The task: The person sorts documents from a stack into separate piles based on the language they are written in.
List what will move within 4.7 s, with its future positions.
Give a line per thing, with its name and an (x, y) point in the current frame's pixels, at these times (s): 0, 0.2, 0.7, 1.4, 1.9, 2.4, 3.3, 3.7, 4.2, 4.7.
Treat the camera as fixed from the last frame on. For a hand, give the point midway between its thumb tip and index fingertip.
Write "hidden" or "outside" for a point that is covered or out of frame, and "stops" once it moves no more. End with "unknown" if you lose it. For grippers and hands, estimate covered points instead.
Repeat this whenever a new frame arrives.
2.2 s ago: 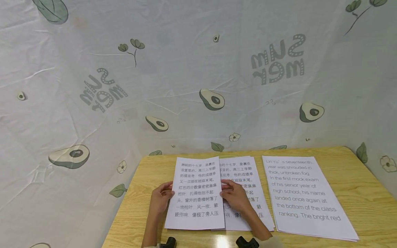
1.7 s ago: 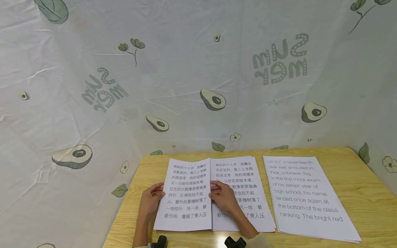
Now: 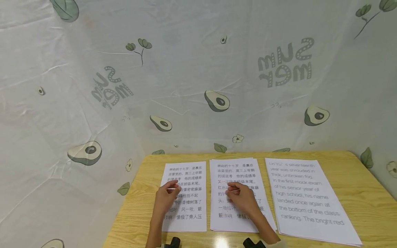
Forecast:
left hand: (183, 184) (194, 183) (214, 182) (217, 184) stops
right hand: (231, 189) (241, 188) (264, 186) (268, 188) (266, 190) (266, 190) (266, 189) stops

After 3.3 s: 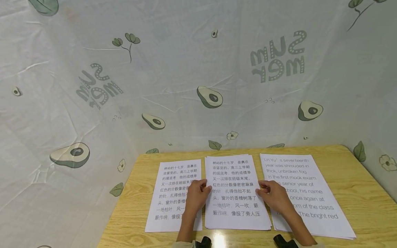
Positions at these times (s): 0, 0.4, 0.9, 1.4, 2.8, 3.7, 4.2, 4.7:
white sheet with Chinese text: (234, 190) (234, 190) (234, 189) (235, 190) (226, 185) (197, 191) (183, 193) (176, 193)
left hand: (213, 185) (213, 185) (215, 182) (214, 183) (203, 181) (176, 187) (162, 189) (156, 189)
right hand: (261, 186) (261, 186) (260, 184) (260, 184) (256, 181) (226, 186) (212, 188) (203, 188)

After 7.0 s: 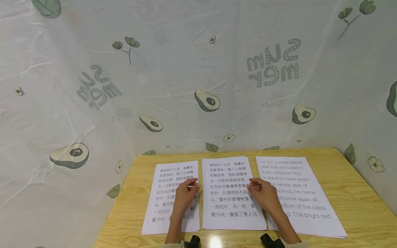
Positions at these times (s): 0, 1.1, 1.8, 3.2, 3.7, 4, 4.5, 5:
white sheet with Chinese text: (231, 192) (231, 192) (231, 192) (231, 192) (231, 192) (231, 188) (229, 186) (219, 188)
left hand: (202, 182) (208, 185) (210, 186) (212, 184) (210, 184) (209, 182) (207, 181) (197, 182)

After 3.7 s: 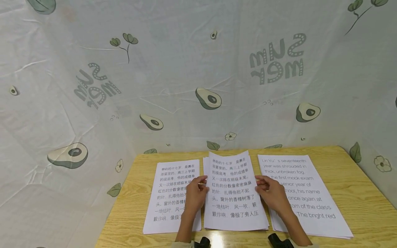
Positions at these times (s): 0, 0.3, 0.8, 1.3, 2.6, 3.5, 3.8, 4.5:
white sheet with Chinese text: (233, 190) (232, 186) (231, 185) (220, 186) (180, 193) (176, 194) stops
left hand: (211, 183) (210, 181) (208, 180) (198, 181) (160, 188) (155, 188) (162, 185) (198, 179)
right hand: (259, 182) (261, 181) (261, 180) (250, 180) (207, 187) (203, 187) (212, 185) (253, 179)

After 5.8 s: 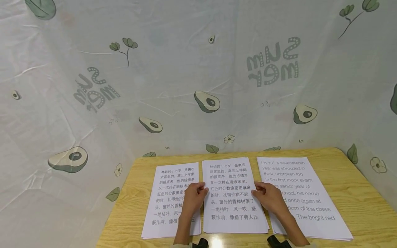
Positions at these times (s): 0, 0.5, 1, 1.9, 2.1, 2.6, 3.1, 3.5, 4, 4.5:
white sheet with Chinese text: (231, 194) (231, 194) (231, 194) (232, 193) (230, 190) (230, 188) (227, 187) (214, 187) (197, 192) (184, 195)
left hand: (210, 187) (210, 186) (211, 185) (210, 185) (209, 184) (207, 182) (203, 183) (193, 181) (177, 185) (163, 188)
right hand: (257, 187) (257, 188) (257, 187) (258, 184) (259, 183) (259, 182) (256, 180) (244, 179) (226, 184) (212, 186)

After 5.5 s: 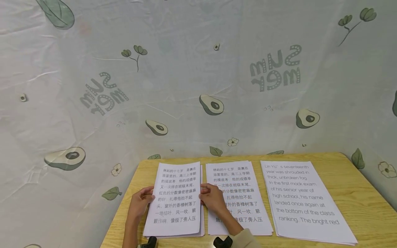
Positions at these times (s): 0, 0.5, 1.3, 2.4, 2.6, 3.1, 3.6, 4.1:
left hand: (157, 192) (154, 192) (184, 187) (212, 187) stops
right hand: (203, 190) (205, 190) (241, 188) (263, 189) (262, 190) stops

